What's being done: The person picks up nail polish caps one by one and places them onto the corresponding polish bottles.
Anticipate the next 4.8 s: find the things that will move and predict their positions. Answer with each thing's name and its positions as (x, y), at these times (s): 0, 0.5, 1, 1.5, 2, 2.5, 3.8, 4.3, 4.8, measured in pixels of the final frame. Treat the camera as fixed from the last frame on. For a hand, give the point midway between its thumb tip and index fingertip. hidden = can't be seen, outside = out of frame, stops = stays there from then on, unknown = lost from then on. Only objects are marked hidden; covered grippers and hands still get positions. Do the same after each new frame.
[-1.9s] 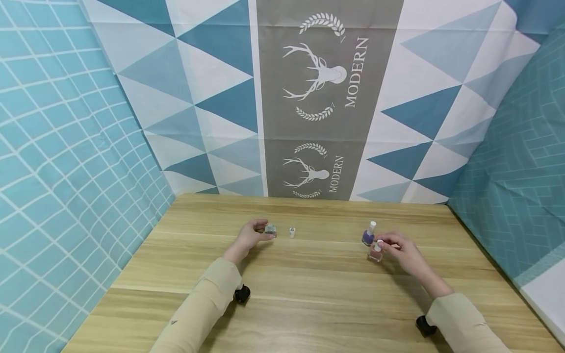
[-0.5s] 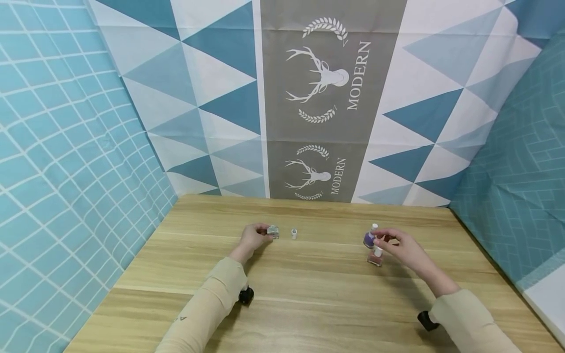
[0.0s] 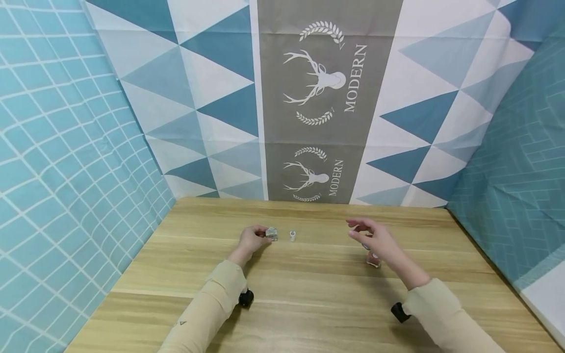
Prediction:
silver glitter nail polish bottle: (272, 234) (272, 233) (271, 233) (272, 234) (271, 233) (271, 233) (273, 231) (275, 224) (276, 221)
white nail polish brush cap: (292, 235) (292, 235) (292, 235) (292, 235) (292, 235) (292, 234) (304, 232) (318, 225) (332, 212)
left hand: (265, 237) (265, 237) (265, 237) (265, 237) (264, 237) (265, 237) (267, 232) (269, 227) (269, 223)
right hand: (344, 228) (324, 221) (310, 225) (298, 234) (291, 238) (287, 238) (299, 236) (312, 231) (326, 218)

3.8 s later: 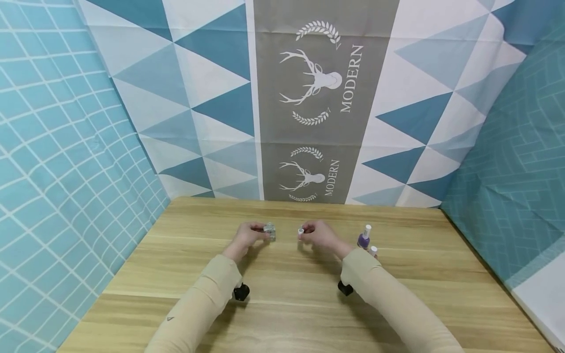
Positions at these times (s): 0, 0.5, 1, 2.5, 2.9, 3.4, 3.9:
silver glitter nail polish bottle: (269, 231) (270, 225) (272, 221) (303, 239) (316, 249) (320, 253) (323, 256)
white nail polish brush cap: (300, 232) (314, 225) (328, 212) (351, 207) (350, 214) (349, 226) (350, 232)
left hand: (263, 232) (265, 227) (265, 224) (297, 241) (310, 251) (315, 256) (318, 258)
right hand: (295, 237) (308, 231) (322, 218) (347, 213) (348, 219) (347, 228) (346, 235)

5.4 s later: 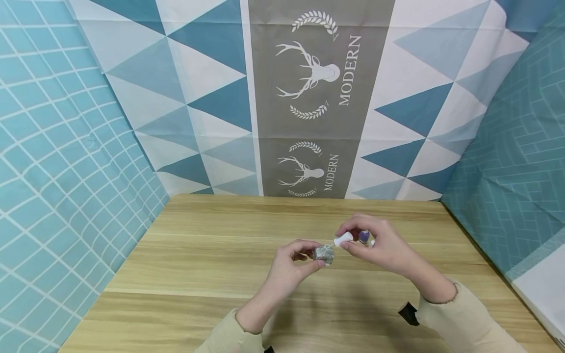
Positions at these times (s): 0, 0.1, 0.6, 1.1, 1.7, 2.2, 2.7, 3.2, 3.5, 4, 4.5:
white nail polish brush cap: (343, 239) (343, 239) (339, 241) (334, 242) stops
right hand: (336, 242) (336, 243) (332, 244) (327, 244) (325, 243) (325, 244) (325, 245) (326, 243) (325, 243) (324, 234) (326, 237)

